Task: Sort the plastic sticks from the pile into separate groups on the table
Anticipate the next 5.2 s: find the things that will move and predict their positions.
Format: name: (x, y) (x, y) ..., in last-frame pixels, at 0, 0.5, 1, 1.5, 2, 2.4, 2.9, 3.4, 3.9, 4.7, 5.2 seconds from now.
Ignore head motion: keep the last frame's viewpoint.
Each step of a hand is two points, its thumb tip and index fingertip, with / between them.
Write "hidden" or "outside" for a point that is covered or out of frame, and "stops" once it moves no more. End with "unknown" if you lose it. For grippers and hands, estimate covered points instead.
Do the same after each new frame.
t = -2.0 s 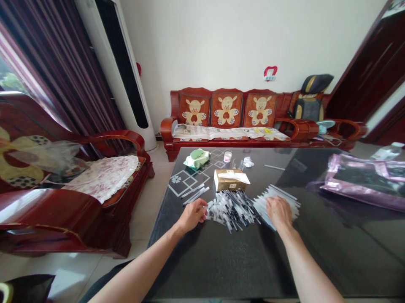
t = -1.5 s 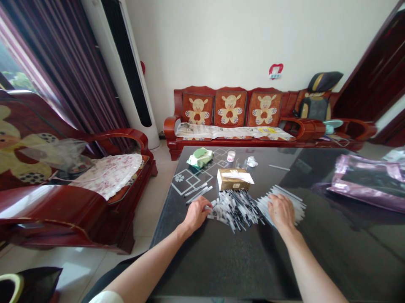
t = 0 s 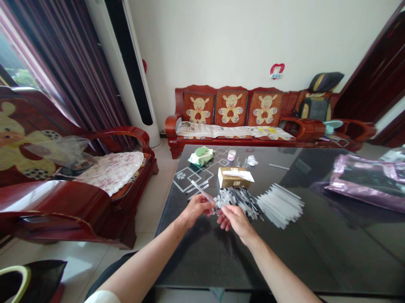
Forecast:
translucent plastic pen tube: (203, 193) (206, 196) (208, 196) (208, 197) (208, 197) (207, 198) (207, 196) (206, 195) (202, 191) (196, 188) (200, 190)
left hand: (216, 205)/(215, 203) (210, 194)/(211, 196) (210, 194)/(210, 197) (211, 194)/(209, 198) (212, 194)/(210, 197) (211, 194)/(210, 197) (211, 193)/(209, 196) (210, 194)/(209, 196) (208, 191)/(207, 194) (203, 187)/(201, 191) (207, 191)/(205, 193)
right hand: (221, 206)/(217, 215) (219, 207)/(218, 215) (220, 205)/(216, 215) (217, 211)/(222, 216) (218, 209)/(221, 214) (219, 208)/(220, 213) (221, 204)/(218, 213) (219, 207)/(219, 213) (219, 210)/(221, 213) (245, 200)/(245, 203) (242, 214)/(243, 215)

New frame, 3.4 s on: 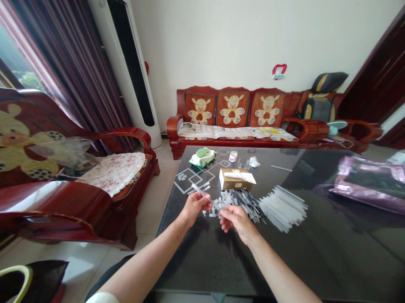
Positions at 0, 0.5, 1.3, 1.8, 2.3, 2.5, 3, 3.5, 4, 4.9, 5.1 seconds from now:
translucent plastic pen tube: (207, 199) (203, 195) (197, 191) (200, 193) (204, 195) (205, 195) (200, 192) (209, 198) (221, 213) stops
left hand: (212, 196)/(210, 198) (209, 193)/(208, 196) (204, 189)/(202, 193) (208, 193)/(206, 195) (212, 197)/(211, 199) (212, 197)/(210, 198) (208, 193)/(206, 194) (212, 195)/(213, 196) (220, 204)/(219, 208) (219, 204)/(217, 209) (217, 200)/(214, 208)
right hand: (220, 210)/(220, 216) (220, 212)/(222, 216) (247, 203)/(247, 206) (244, 217)/(245, 218) (227, 210)/(228, 220) (225, 217)/(225, 224) (250, 205)/(252, 213) (222, 216)/(221, 221) (222, 211)/(218, 223) stops

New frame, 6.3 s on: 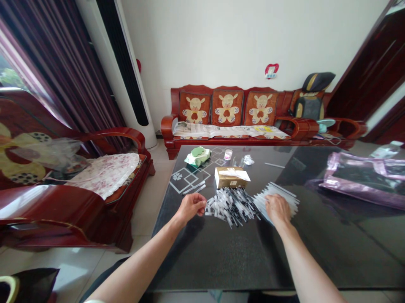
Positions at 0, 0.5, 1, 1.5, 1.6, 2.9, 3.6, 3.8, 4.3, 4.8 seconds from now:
left hand: (208, 202)/(206, 203) (204, 204)/(204, 202) (198, 201)/(202, 197) (189, 201)/(191, 198) (189, 200)/(191, 197) (208, 196)/(208, 200) stops
right hand: (267, 201)/(266, 200) (252, 196)/(250, 195) (246, 199)/(244, 199) (254, 196)/(253, 197) (255, 196)/(253, 197) (215, 210)/(214, 218) (216, 207)/(214, 216) stops

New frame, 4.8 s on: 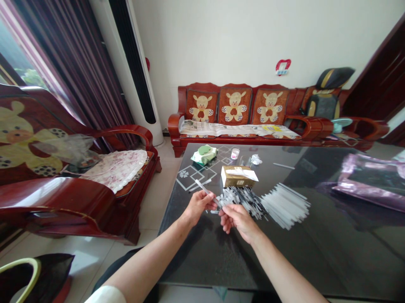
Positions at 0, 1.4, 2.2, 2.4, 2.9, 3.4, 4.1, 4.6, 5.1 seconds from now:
translucent plastic pen tube: (208, 193) (203, 190) (205, 192) (206, 192) (188, 181) (214, 198) (223, 211) stops
left hand: (215, 194)/(215, 197) (210, 190)/(211, 194) (213, 192)/(213, 196) (216, 195)/(216, 198) (197, 180)/(197, 183) (223, 204)/(222, 202) (219, 200)/(218, 204) stops
right hand: (223, 206)/(221, 214) (239, 202)/(238, 205) (240, 208)/(240, 211) (228, 205)/(225, 214) (253, 208)/(257, 216) (226, 206)/(226, 217) (222, 210)/(219, 221) stops

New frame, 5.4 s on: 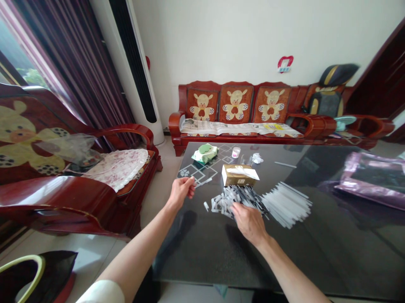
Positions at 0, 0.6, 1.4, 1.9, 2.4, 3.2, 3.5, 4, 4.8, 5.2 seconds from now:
translucent plastic pen tube: (241, 210) (265, 202) (280, 202) hidden hidden hidden hidden hidden hidden hidden
translucent plastic pen tube: (202, 183) (202, 183) (202, 183) (202, 183) (202, 184) (207, 191) (210, 195) (211, 192) stops
left hand: (201, 181)/(200, 189) (217, 198)/(214, 201) (220, 201)/(216, 202) (215, 207)/(215, 207) (198, 192)/(202, 185) (216, 197)/(215, 197) (218, 200)/(218, 200) (220, 195)/(221, 198) stops
right hand: (231, 208)/(232, 214) (260, 198)/(258, 199) (272, 196)/(271, 195) (231, 210)/(228, 214) (235, 207)/(234, 212) (224, 206)/(221, 215) (222, 205)/(220, 213) (224, 201)/(224, 210) stops

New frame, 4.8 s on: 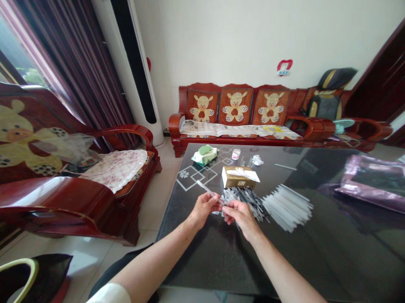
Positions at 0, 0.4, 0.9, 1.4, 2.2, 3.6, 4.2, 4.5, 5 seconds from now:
translucent plastic pen tube: (210, 193) (210, 193) (211, 193) (206, 191) (210, 195) (226, 218) (227, 217) (226, 214) (229, 220)
right hand: (224, 205)/(225, 211) (224, 203)/(224, 211) (224, 204)/(223, 213) (246, 201)/(245, 207) (246, 212)/(248, 218) (226, 211)/(221, 219) (224, 209)/(219, 219) (223, 210)/(222, 222) (224, 209)/(217, 220)

